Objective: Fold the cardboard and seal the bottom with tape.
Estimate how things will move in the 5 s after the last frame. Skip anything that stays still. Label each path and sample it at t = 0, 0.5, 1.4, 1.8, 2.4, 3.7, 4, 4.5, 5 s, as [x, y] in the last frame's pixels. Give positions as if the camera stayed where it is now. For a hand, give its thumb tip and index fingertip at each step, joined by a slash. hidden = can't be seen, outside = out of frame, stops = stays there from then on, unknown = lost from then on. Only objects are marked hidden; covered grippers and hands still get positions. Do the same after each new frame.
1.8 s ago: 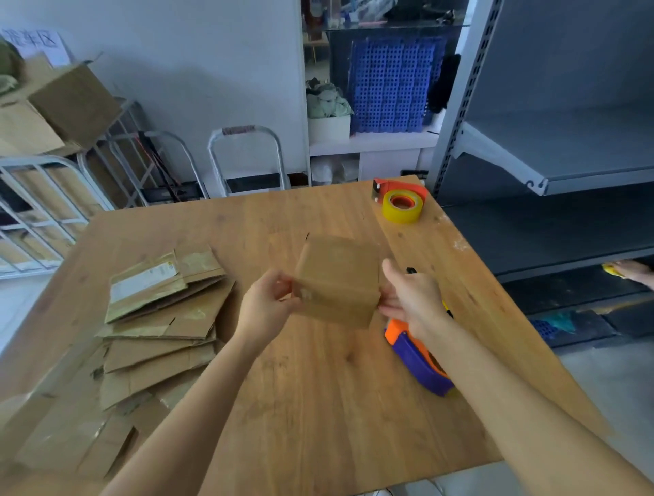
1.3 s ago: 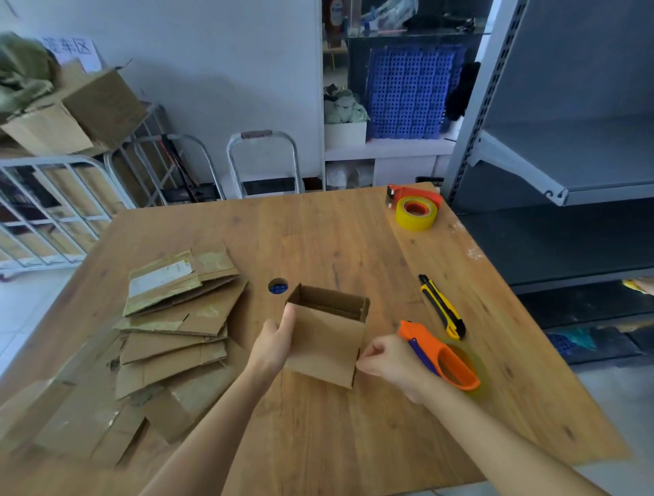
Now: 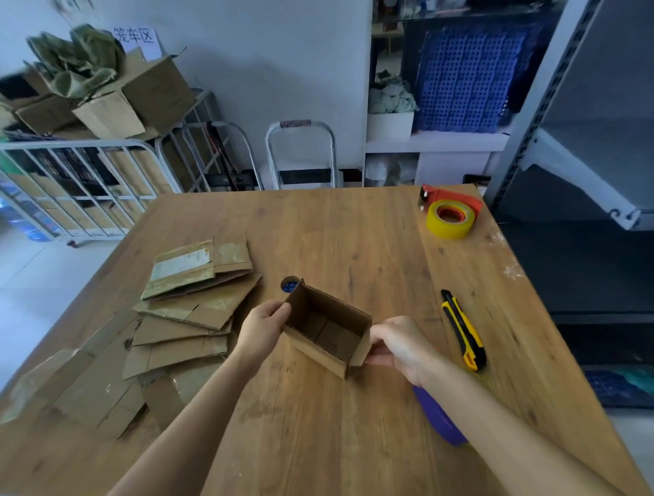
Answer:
small brown cardboard box: [326, 329] [310, 233] [302, 208] stops
cardboard box with white label: [196, 267] [196, 267] [205, 266] [199, 254] [269, 286] [310, 344] [318, 343] [326, 336] [328, 339]
left hand: [289, 301]/[298, 309] [242, 242]/[236, 231] [167, 255]/[157, 248] [163, 260]/[150, 247] [239, 307]/[219, 271] [269, 291]/[265, 301] [279, 287]/[274, 295] [287, 296]/[292, 296] [310, 302]/[307, 310]
right hand: [366, 341]/[359, 336] [321, 247]/[321, 241] [254, 248]/[254, 252] [236, 254]/[250, 249] [293, 293]/[314, 275] [335, 324]/[345, 292] [340, 327]/[344, 302] [337, 331]/[333, 328] [345, 324]/[346, 323]

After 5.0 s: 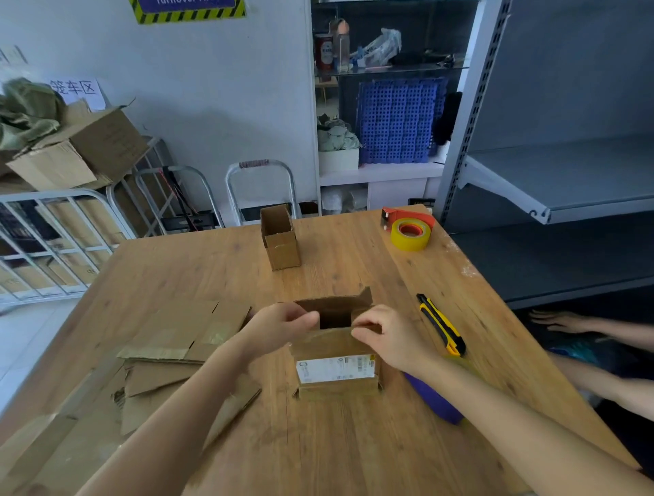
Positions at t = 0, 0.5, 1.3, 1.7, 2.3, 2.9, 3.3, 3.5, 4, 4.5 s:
cardboard box with white label: [335, 349] [334, 352] [345, 376] [352, 391] [352, 386] [348, 389] [346, 396] [345, 395] [343, 395] [332, 398]
orange and blue tape dispenser: [435, 394] [435, 394] [435, 394] [435, 394] [440, 373] [419, 339] [371, 343] [371, 344] [361, 341] [363, 341]
left hand: [317, 315]/[313, 325] [320, 326]/[316, 283] [320, 352]/[323, 351] [321, 378]/[340, 353] [322, 378]/[348, 352] [319, 380]/[349, 351] [321, 383]/[350, 354] [322, 385]/[350, 354] [320, 385]/[349, 354] [322, 346]/[336, 355]
right hand: [352, 329]/[351, 329] [351, 326]/[351, 278] [364, 356]/[360, 346] [365, 383]/[362, 370] [436, 397]/[430, 350] [420, 344]/[409, 316] [373, 354]/[356, 323] [379, 357]/[366, 331] [381, 345]/[368, 324] [381, 350]/[367, 324]

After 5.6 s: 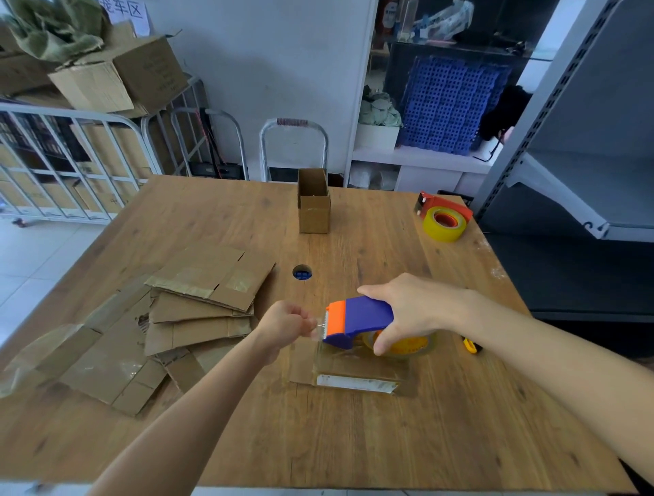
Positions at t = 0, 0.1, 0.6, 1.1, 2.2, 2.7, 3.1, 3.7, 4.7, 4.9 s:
cardboard box with white label: [358, 365] [358, 365] [358, 365] [358, 365] [358, 365] [358, 365] [375, 381] [366, 357] [380, 348] [384, 348]
orange and blue tape dispenser: [376, 324] [376, 323] [374, 317] [369, 330] [391, 342] [390, 341] [395, 342] [451, 347] [444, 351] [451, 355]
left hand: [311, 322]/[314, 325] [313, 325]/[317, 328] [323, 348]/[327, 331] [317, 328]/[319, 334] [315, 339]/[310, 353] [312, 344]/[315, 339] [363, 387]/[346, 309] [327, 370]/[328, 303] [380, 378]/[384, 311] [379, 380]/[390, 315]
right hand: [368, 349]/[354, 283] [370, 344]/[357, 281] [368, 328]/[357, 276] [366, 351]/[351, 293] [385, 360]/[374, 309] [381, 356]/[371, 306] [384, 355]/[378, 312] [441, 363]/[424, 303] [436, 378]/[426, 318] [444, 387]/[434, 324]

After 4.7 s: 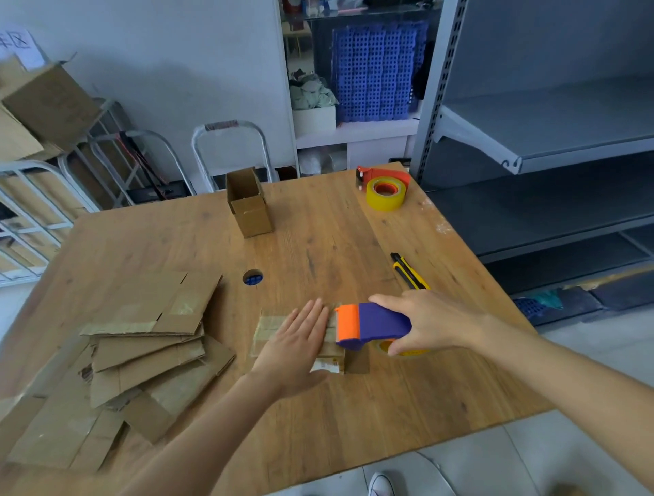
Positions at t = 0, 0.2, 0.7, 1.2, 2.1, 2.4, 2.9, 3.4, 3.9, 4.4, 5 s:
orange and blue tape dispenser: [380, 324] [385, 327] [395, 332] [416, 338] [402, 343] [405, 344] [400, 339] [423, 357] [414, 326] [424, 344] [427, 356]
left hand: [335, 364]/[325, 299] [335, 366]/[331, 301] [333, 370]/[332, 304] [335, 372]/[332, 303] [353, 332]/[338, 303] [354, 330]/[339, 303] [354, 331]/[340, 304] [352, 331]/[338, 304] [362, 335]/[339, 304] [351, 329]/[340, 302] [338, 325]/[341, 311]
right hand: [383, 350]/[367, 295] [390, 358]/[374, 299] [403, 365]/[381, 306] [417, 355]/[399, 301] [403, 357]/[395, 323] [409, 353]/[402, 330] [411, 341]/[400, 323] [423, 366]/[419, 344] [402, 348]/[412, 299] [414, 324]/[417, 323] [427, 332]/[422, 346]

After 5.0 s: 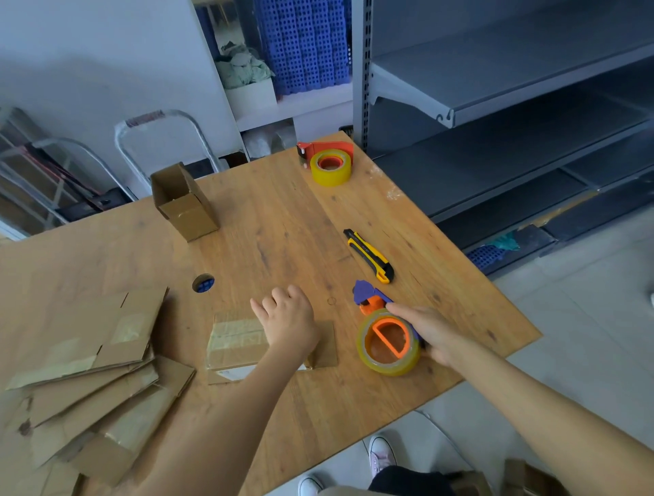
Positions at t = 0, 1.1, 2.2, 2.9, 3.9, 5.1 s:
cardboard box with white label: [261, 346] [265, 338] [261, 305] [257, 341] [238, 342] [223, 198]
orange and blue tape dispenser: [387, 330] [396, 318] stops
left hand: [293, 318]/[295, 302] [263, 296]/[254, 271] [210, 340]/[208, 318] [201, 361]/[200, 337] [179, 357]/[190, 340] [115, 301]/[128, 293]
right hand: [384, 306]/[383, 319] [309, 331]/[306, 345] [298, 308]/[307, 311] [297, 385]/[277, 391] [282, 337]/[284, 351] [240, 175]/[246, 195]

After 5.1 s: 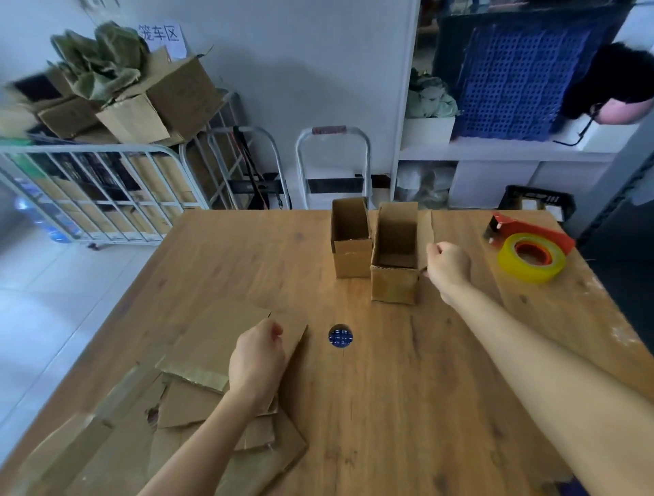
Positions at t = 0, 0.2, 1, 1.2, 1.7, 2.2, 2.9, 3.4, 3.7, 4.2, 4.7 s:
plain brown cardboard box: [225, 343] [225, 343] [238, 350] [236, 351] [289, 396] [403, 468] [414, 452] [418, 456] [425, 454] [432, 456] [429, 462]
left hand: [267, 334]/[278, 327] [243, 347]/[258, 331] [183, 376]/[174, 369] [176, 377]/[164, 354] [225, 381]/[207, 361] [334, 452]/[334, 403] [368, 444]/[374, 401] [371, 441]/[398, 423] [394, 455]/[395, 413] [399, 462]/[402, 419] [402, 459]/[398, 430]
right hand: [434, 244]/[430, 266] [443, 237]/[437, 244] [252, 384]/[279, 347] [245, 398]/[275, 357] [319, 431]/[328, 435] [491, 474]/outside [499, 440]/[485, 418] [457, 398]/[479, 417] [457, 391]/[486, 422] [550, 468]/[509, 450] outside/[473, 467]

